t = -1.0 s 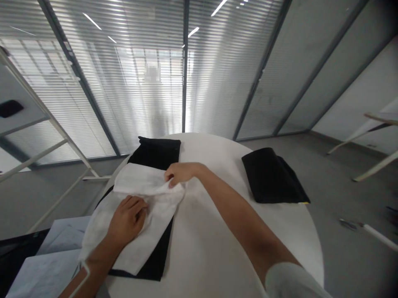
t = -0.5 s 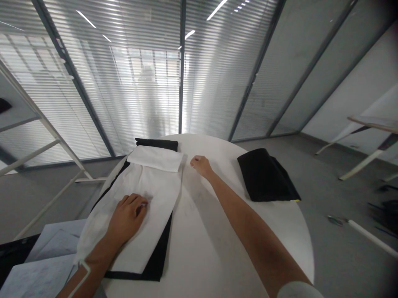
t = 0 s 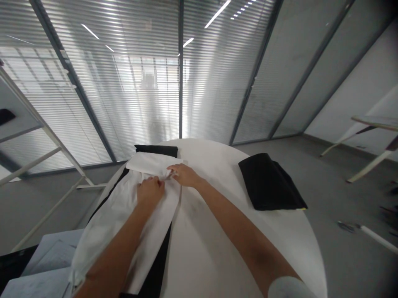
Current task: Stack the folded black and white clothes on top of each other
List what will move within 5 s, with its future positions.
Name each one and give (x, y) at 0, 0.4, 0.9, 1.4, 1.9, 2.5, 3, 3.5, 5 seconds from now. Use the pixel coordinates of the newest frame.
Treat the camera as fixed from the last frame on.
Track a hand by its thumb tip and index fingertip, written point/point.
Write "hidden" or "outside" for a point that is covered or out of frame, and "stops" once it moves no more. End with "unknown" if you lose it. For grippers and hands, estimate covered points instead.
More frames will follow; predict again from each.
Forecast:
plain black garment: (269, 183) (269, 183) (269, 183) (273, 181) (265, 168) (203, 176) (186, 189) (133, 193) (141, 211)
left hand: (159, 183)/(157, 187) (160, 184)/(159, 187) (160, 184)/(159, 186) (159, 184)/(158, 186) (159, 184)/(159, 185) (161, 172)/(164, 164) (171, 181)/(164, 165) (115, 206)/(105, 186) unknown
right hand: (173, 175)/(167, 171) (182, 149)/(180, 141) (233, 174)/(236, 166) (254, 169)/(254, 165) (272, 157)/(268, 147) (213, 163)/(210, 160) (191, 173)/(189, 167) (170, 167)/(167, 155) (180, 162)/(179, 160)

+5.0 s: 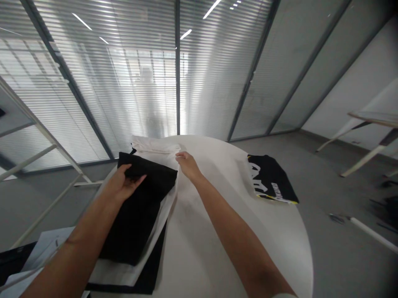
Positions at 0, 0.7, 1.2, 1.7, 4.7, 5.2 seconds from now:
plain black garment: (137, 207) (132, 194) stops
black shirt with yellow and white print: (271, 179) (271, 179) (278, 178) (269, 170) (138, 208) (140, 188)
right hand: (176, 158)/(175, 156) (186, 172)/(186, 176) (249, 171)/(261, 162) (271, 161)/(269, 153) (175, 171)/(183, 164) (175, 132)/(176, 123)

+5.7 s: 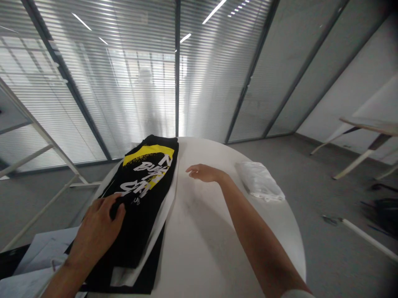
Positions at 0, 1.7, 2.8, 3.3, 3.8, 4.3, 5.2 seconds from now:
wrinkled white garment: (260, 181) (178, 181) (146, 194) (135, 228) (133, 223) (132, 220) (136, 210)
left hand: (122, 204)/(120, 194) (174, 169)/(168, 163) (126, 173)/(125, 164) (94, 215)/(95, 201) (142, 198)/(145, 203) (147, 196)/(148, 202) (146, 194)/(147, 200)
right hand: (190, 175)/(186, 173) (195, 169)/(194, 163) (175, 179)/(175, 156) (168, 193)/(161, 180) (169, 177)/(163, 174) (161, 181)/(157, 178) (163, 172)/(163, 169)

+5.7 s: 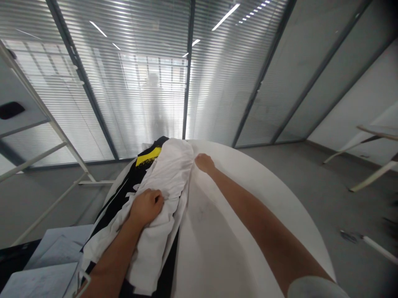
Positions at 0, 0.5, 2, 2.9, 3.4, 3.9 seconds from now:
left hand: (160, 196)/(159, 202) (160, 195)/(158, 200) (201, 209)/(203, 200) (215, 227)/(210, 206) stops

